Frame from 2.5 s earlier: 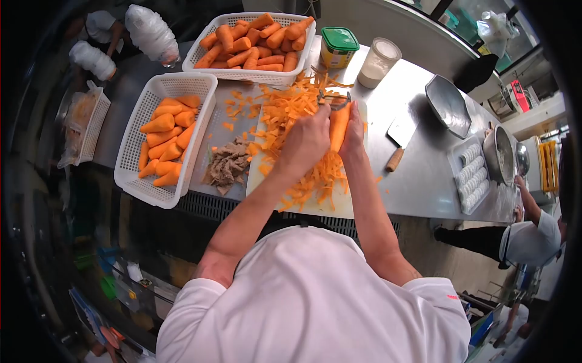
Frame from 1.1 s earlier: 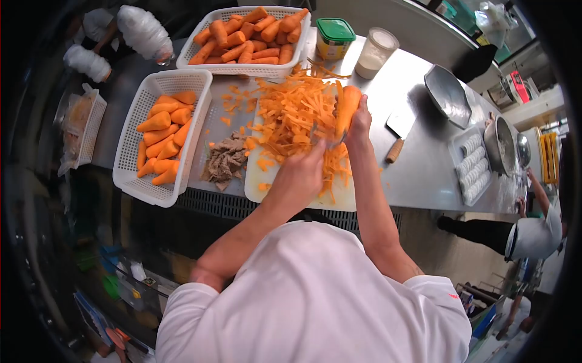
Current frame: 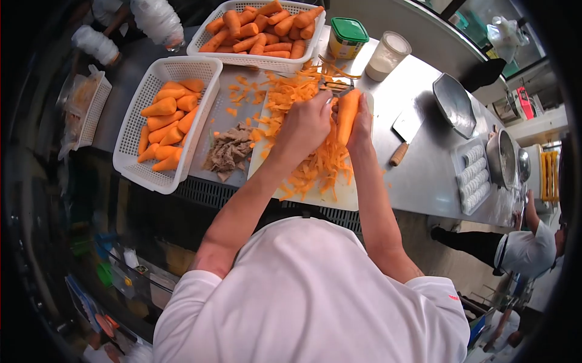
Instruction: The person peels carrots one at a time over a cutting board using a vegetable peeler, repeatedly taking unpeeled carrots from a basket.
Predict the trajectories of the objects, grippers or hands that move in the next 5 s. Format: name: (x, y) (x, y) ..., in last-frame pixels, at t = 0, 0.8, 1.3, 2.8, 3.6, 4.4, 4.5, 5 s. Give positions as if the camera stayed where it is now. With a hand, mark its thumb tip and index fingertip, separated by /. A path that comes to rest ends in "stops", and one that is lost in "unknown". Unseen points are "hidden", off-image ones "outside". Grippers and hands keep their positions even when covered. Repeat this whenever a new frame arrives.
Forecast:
metal vegetable peeler: (333, 90) (329, 100) (329, 93) (290, 96) (304, 106) (309, 112) (303, 109) (305, 106)
thick tapered carrot: (347, 114) (351, 109) (348, 111) (334, 156) (325, 149) (323, 151) (328, 153) (329, 151)
left hand: (331, 109)/(331, 98) (322, 121)/(324, 108) (325, 111)/(326, 101) (274, 64)/(280, 75) (295, 72)/(296, 83) (304, 82)/(297, 82) (294, 78)/(288, 79) (298, 76)/(288, 75)
right hand: (368, 95)/(346, 92) (370, 95)/(347, 90) (369, 94)/(345, 90) (333, 173)/(334, 142) (329, 168)/(337, 140) (321, 171)/(332, 141) (327, 167)/(339, 136) (330, 169)/(335, 151)

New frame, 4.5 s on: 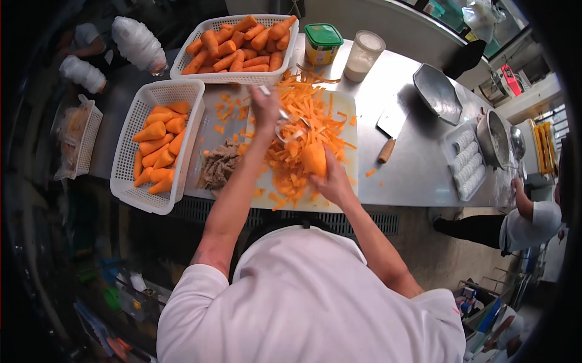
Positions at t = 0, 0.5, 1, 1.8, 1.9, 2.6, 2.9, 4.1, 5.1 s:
metal vegetable peeler: (284, 120) (286, 116) (278, 114) (281, 119) (267, 112) (278, 119) (252, 122) (251, 172) (314, 148)
thick tapered carrot: (315, 159) (316, 157) (310, 157) (313, 155) (326, 152) (308, 155) (303, 157) (180, 113) (180, 113)
slender carrot: (236, 62) (236, 62) (236, 62) (236, 62) (236, 62) (236, 62) (236, 62) (238, 58) (343, 102)
left hand: (271, 90)/(266, 92) (276, 88)/(267, 88) (267, 89)/(263, 90) (269, 94)/(262, 96) (255, 89)/(248, 91) (266, 93)/(259, 94) (236, 99)/(228, 102) (247, 185)/(241, 177) (307, 158)/(310, 143)
right hand: (312, 172)/(320, 141) (316, 174)/(319, 156) (303, 175)/(306, 152) (318, 172)/(323, 143) (321, 171)/(330, 141) (306, 172)/(312, 141) (301, 173)/(301, 140) (231, 48)/(246, 43) (364, 89)/(342, 87)

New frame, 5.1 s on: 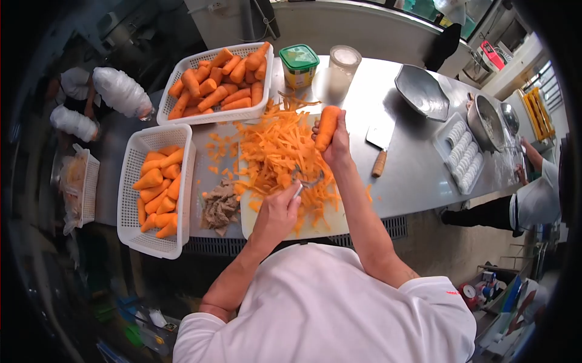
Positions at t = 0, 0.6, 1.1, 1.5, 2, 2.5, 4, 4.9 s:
metal vegetable peeler: (304, 182) (293, 136) (291, 145) (293, 143) (293, 155) (294, 168) (289, 149) (297, 138)
slender carrot: (326, 128) (311, 145) (309, 144) (311, 146) (311, 149) (314, 142) stops
left hand: (299, 194)/(299, 178) (291, 155)/(288, 141) (293, 163)/(291, 150) (293, 163)/(290, 148) (297, 174)/(295, 161) (294, 188)/(293, 174) (286, 166)/(285, 152) (298, 154)/(294, 142)
right hand: (345, 111)/(324, 113) (328, 120)/(308, 126) (326, 122)/(305, 123) (330, 123)/(308, 127) stops

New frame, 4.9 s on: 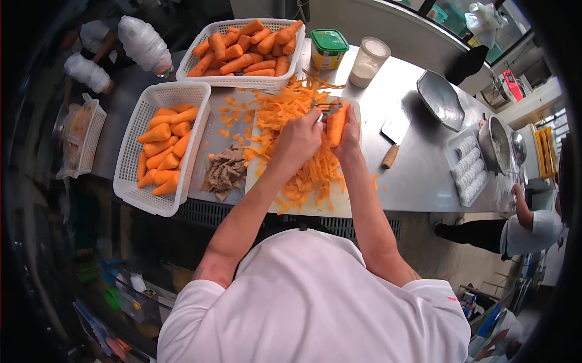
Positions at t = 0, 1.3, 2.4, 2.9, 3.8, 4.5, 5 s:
metal vegetable peeler: (323, 108) (317, 99) (322, 147) (273, 125) (308, 123) (294, 119) (289, 114)
slender carrot: (336, 123) (334, 122) (341, 119) (341, 139) (323, 149) (318, 152) (333, 157)
left hand: (322, 123)/(319, 112) (315, 119)/(315, 107) (318, 163)/(320, 147) (250, 107)/(248, 108) (300, 92)/(298, 100) (282, 92)/(280, 98) (279, 87)/(275, 93)
right hand: (355, 106)/(333, 104) (351, 103)/(329, 104) (360, 107)/(337, 102) (348, 129)/(335, 124) (317, 165)/(316, 143) (320, 170)/(324, 148) (328, 159)/(330, 141)

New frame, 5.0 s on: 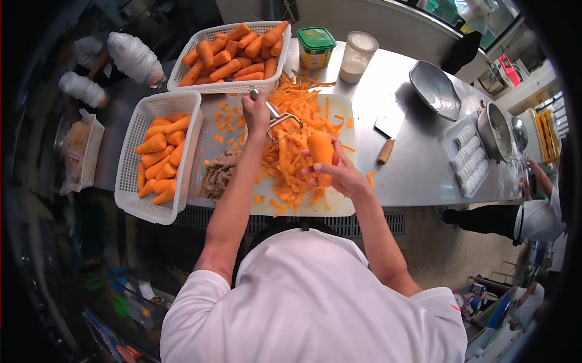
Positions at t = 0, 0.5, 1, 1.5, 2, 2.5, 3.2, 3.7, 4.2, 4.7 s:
metal vegetable peeler: (276, 116) (296, 133) (300, 130) (272, 113) (280, 117) (295, 128) (280, 116) (300, 127) (304, 131) (270, 117)
slender carrot: (321, 157) (309, 156) (314, 155) (325, 159) (316, 162) (313, 153) (323, 161) (314, 155) (317, 151) (317, 159)
left hand: (264, 90)/(261, 96) (288, 100)/(284, 105) (289, 96)/(284, 102) (259, 92)/(258, 97) (275, 93)/(266, 95) (294, 104)/(289, 106) (280, 92)/(274, 94) (296, 103)/(286, 102) (296, 100)/(288, 100) (260, 96)/(251, 98)
right hand: (315, 160)/(317, 141) (306, 173)/(309, 148) (316, 171)/(320, 151) (319, 174)/(321, 148) (311, 176)/(309, 150) (316, 169)/(315, 146) (328, 178)/(329, 150) (322, 174)/(326, 144) (311, 165)/(316, 143) (308, 172)/(308, 147)

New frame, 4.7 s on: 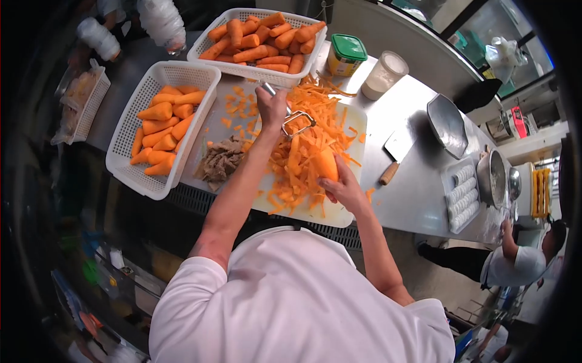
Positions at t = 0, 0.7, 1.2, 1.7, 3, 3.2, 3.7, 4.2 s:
metal vegetable peeler: (290, 113) (239, 170) (244, 180) (244, 158) (335, 100) (321, 152) (325, 168) (325, 126)
slender carrot: (326, 166) (167, 125) stops
long blunt carrot: (251, 54) (251, 54) (247, 55) (330, 41) (341, 128) (348, 124) (353, 122) (347, 122)
left hand: (287, 90)/(276, 89) (216, 154)/(220, 155) (231, 187)/(229, 185) (240, 173)/(236, 158) (331, 123)/(334, 107) (317, 171)/(320, 156) (315, 184)/(320, 170) (318, 145)/(319, 132)
right hand: (320, 178)/(323, 153) (238, 87)/(237, 68) (244, 57)/(236, 54) (356, 40)/(334, 36) (366, 108)/(343, 105) (373, 113)/(354, 105) (377, 114)/(355, 105) (372, 112)/(350, 106)

